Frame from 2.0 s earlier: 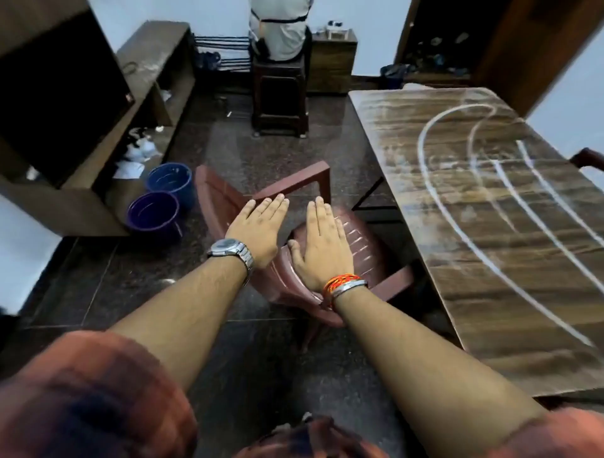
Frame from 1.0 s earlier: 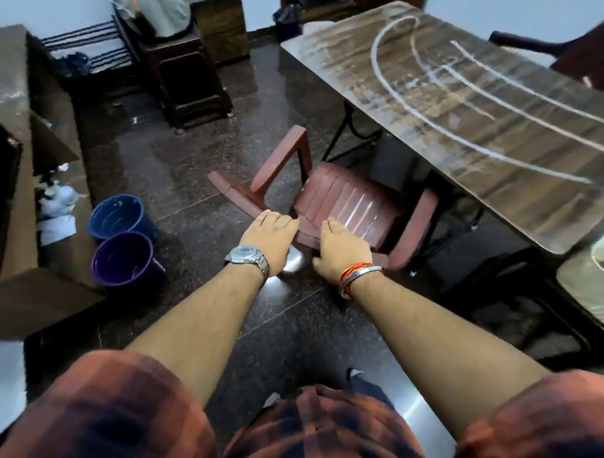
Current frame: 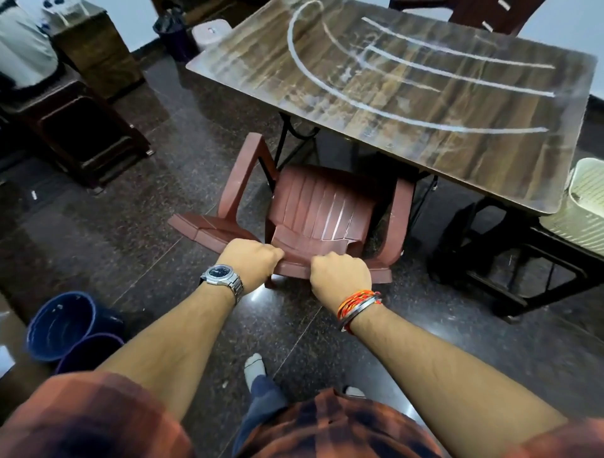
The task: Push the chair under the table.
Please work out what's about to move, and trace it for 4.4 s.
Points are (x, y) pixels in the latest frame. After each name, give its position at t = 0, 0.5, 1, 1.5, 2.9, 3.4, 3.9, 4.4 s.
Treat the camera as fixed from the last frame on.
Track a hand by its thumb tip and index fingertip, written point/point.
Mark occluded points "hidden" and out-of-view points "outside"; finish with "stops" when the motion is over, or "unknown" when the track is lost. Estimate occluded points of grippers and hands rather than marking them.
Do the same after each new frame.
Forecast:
maroon plastic armchair: (307, 217) (279, 182) (293, 164) (292, 163) (320, 244) stops
left hand: (268, 258)/(277, 256) (249, 212)/(257, 213) (266, 186)/(269, 189) (259, 183)/(269, 183) (213, 122)/(213, 115) (136, 56)/(127, 34) (145, 4)/outside outside
right hand: (319, 264)/(318, 265) (287, 227)/(291, 225) (301, 207)/(308, 201) (296, 198)/(301, 196) (230, 138)/(250, 118) (155, 60)/(172, 43) (160, 9)/outside outside

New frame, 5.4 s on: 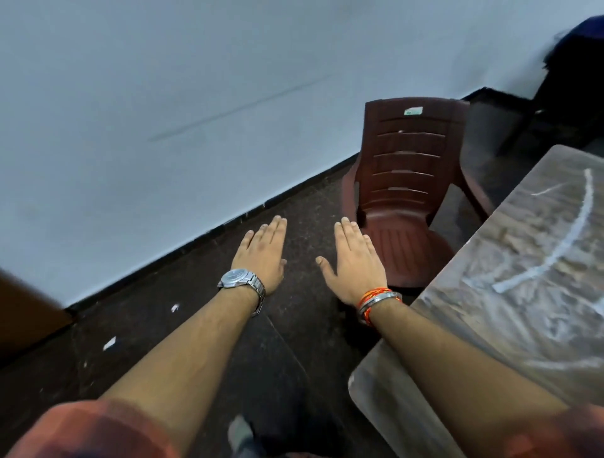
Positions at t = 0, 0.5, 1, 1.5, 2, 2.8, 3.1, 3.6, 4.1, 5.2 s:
maroon plastic armchair: (408, 194) (408, 194) (408, 194) (408, 194) (408, 194) (408, 197) (401, 206) (402, 212) (406, 223) (419, 239)
left hand: (282, 254)/(279, 212) (311, 148)/(324, 120) (348, 105)/(374, 91) (395, 94)/(417, 93) (409, 107)/(427, 109) (392, 117)/(399, 120) (373, 123)/(383, 129) (389, 126)/(392, 132) (385, 134)/(389, 138) (400, 143)/(401, 149)
right hand: (321, 256)/(340, 221) (333, 151)/(358, 137) (364, 103)/(387, 98) (388, 92)/(411, 98) (392, 99)/(413, 107) (377, 113)/(380, 117) (360, 127)/(365, 131) (364, 131)/(367, 131) (365, 137)/(367, 143) (375, 152)/(377, 157)

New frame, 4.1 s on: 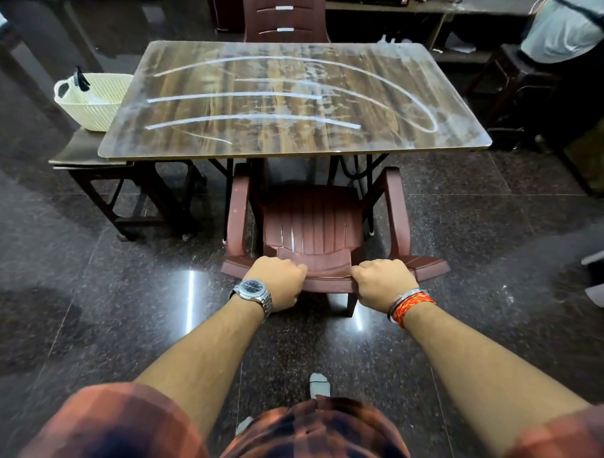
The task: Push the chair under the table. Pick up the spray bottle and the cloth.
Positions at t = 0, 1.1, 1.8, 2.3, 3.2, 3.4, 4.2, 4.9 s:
maroon plastic armchair: (316, 236) (317, 220) (313, 216) (310, 214) (331, 216) (331, 216) hidden hidden
left hand: (293, 284)/(295, 273) (306, 240)/(307, 239) (297, 235)/(298, 232) (288, 232)/(290, 230) (213, 199)/(200, 194) (139, 190)/(120, 173) (49, 114)/(30, 98) (63, 83)/(55, 73)
right hand: (355, 278)/(354, 273) (365, 242)/(362, 239) (356, 235)/(354, 231) (348, 233)/(346, 228) (237, 191)/(244, 179) (170, 177)/(177, 152) (77, 105)/(85, 84) (89, 87)/(104, 83)

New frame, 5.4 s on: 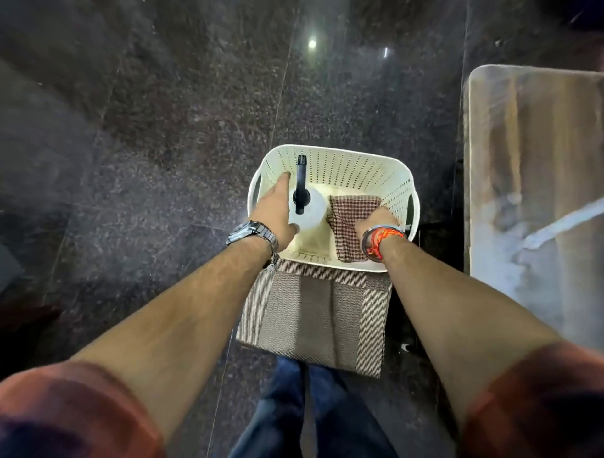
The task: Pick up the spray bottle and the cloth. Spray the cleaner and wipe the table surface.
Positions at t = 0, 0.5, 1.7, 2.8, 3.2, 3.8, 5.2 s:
white spray bottle with black nozzle: (304, 203) (309, 201) (471, 322) outside outside outside outside
red checkered cloth: (353, 225) (345, 224) outside outside outside outside outside
left hand: (295, 227)/(285, 172) (320, 211)/(304, 180) outside/(541, 253) outside outside outside outside
right hand: (359, 224)/(369, 224) (355, 213)/(363, 215) outside outside outside outside outside/(594, 200)

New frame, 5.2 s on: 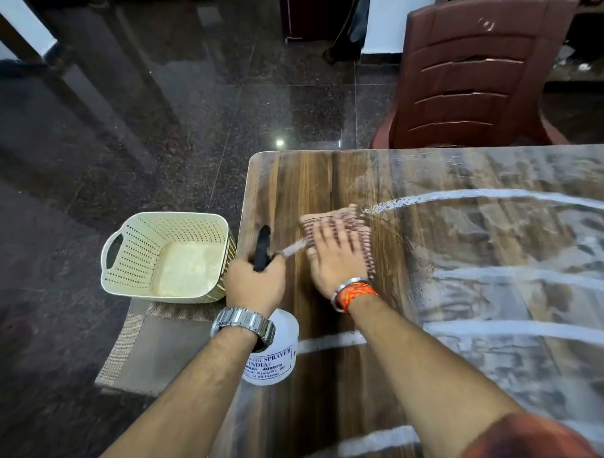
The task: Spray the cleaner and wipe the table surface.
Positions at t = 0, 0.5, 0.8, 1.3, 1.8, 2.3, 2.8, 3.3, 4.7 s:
white spray bottle with black nozzle: (269, 340) (254, 294) (258, 285) (260, 281) (268, 295) (267, 363) (194, 431) outside outside
red checkered cloth: (338, 238) (273, 207) (271, 185) (437, 170) (345, 223) (389, 260) (453, 320) (269, 309) outside
left hand: (281, 254)/(279, 269) (265, 216)/(261, 233) (272, 207)/(267, 224) (273, 208)/(269, 223) (283, 217)/(282, 231) (291, 268)/(286, 282) (234, 320)/(230, 329) (209, 350)/(206, 365) outside
right hand: (313, 250)/(317, 224) (257, 234)/(247, 206) (254, 203)/(248, 180) (416, 169)/(427, 154) (326, 242)/(321, 221) (362, 272)/(369, 245) (426, 318)/(439, 293) (240, 334)/(243, 302) outside

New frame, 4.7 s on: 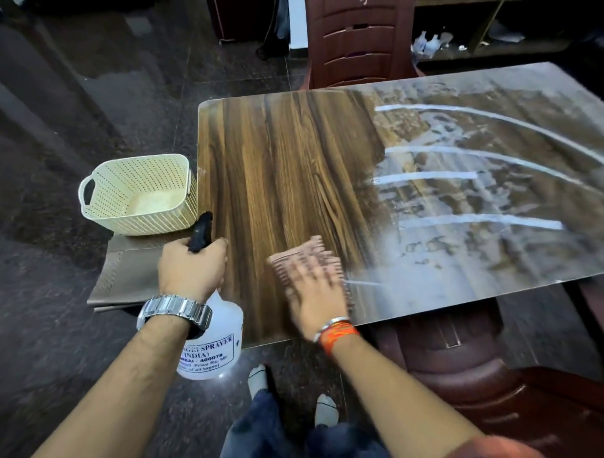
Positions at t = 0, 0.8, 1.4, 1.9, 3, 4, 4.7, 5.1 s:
white spray bottle with black nozzle: (212, 332) (188, 347) (157, 221) (175, 168) (230, 220) (356, 324) (476, 331) (522, 337)
red checkered cloth: (310, 269) (246, 299) (214, 176) (213, 114) (399, 196) (393, 283) (522, 257) (548, 258)
left hand: (223, 240)/(226, 254) (200, 253)/(202, 269) (174, 157)/(175, 174) (188, 115)/(189, 135) (259, 162)/(258, 173) (392, 246)/(379, 264) (495, 245)/(495, 270) (534, 251)/(533, 272)
right hand: (291, 292)/(289, 266) (209, 344)/(214, 310) (190, 186)/(196, 169) (196, 119)/(198, 106) (379, 197)/(390, 185) (368, 309)/(361, 281) (507, 267)/(500, 244) (531, 269)/(523, 244)

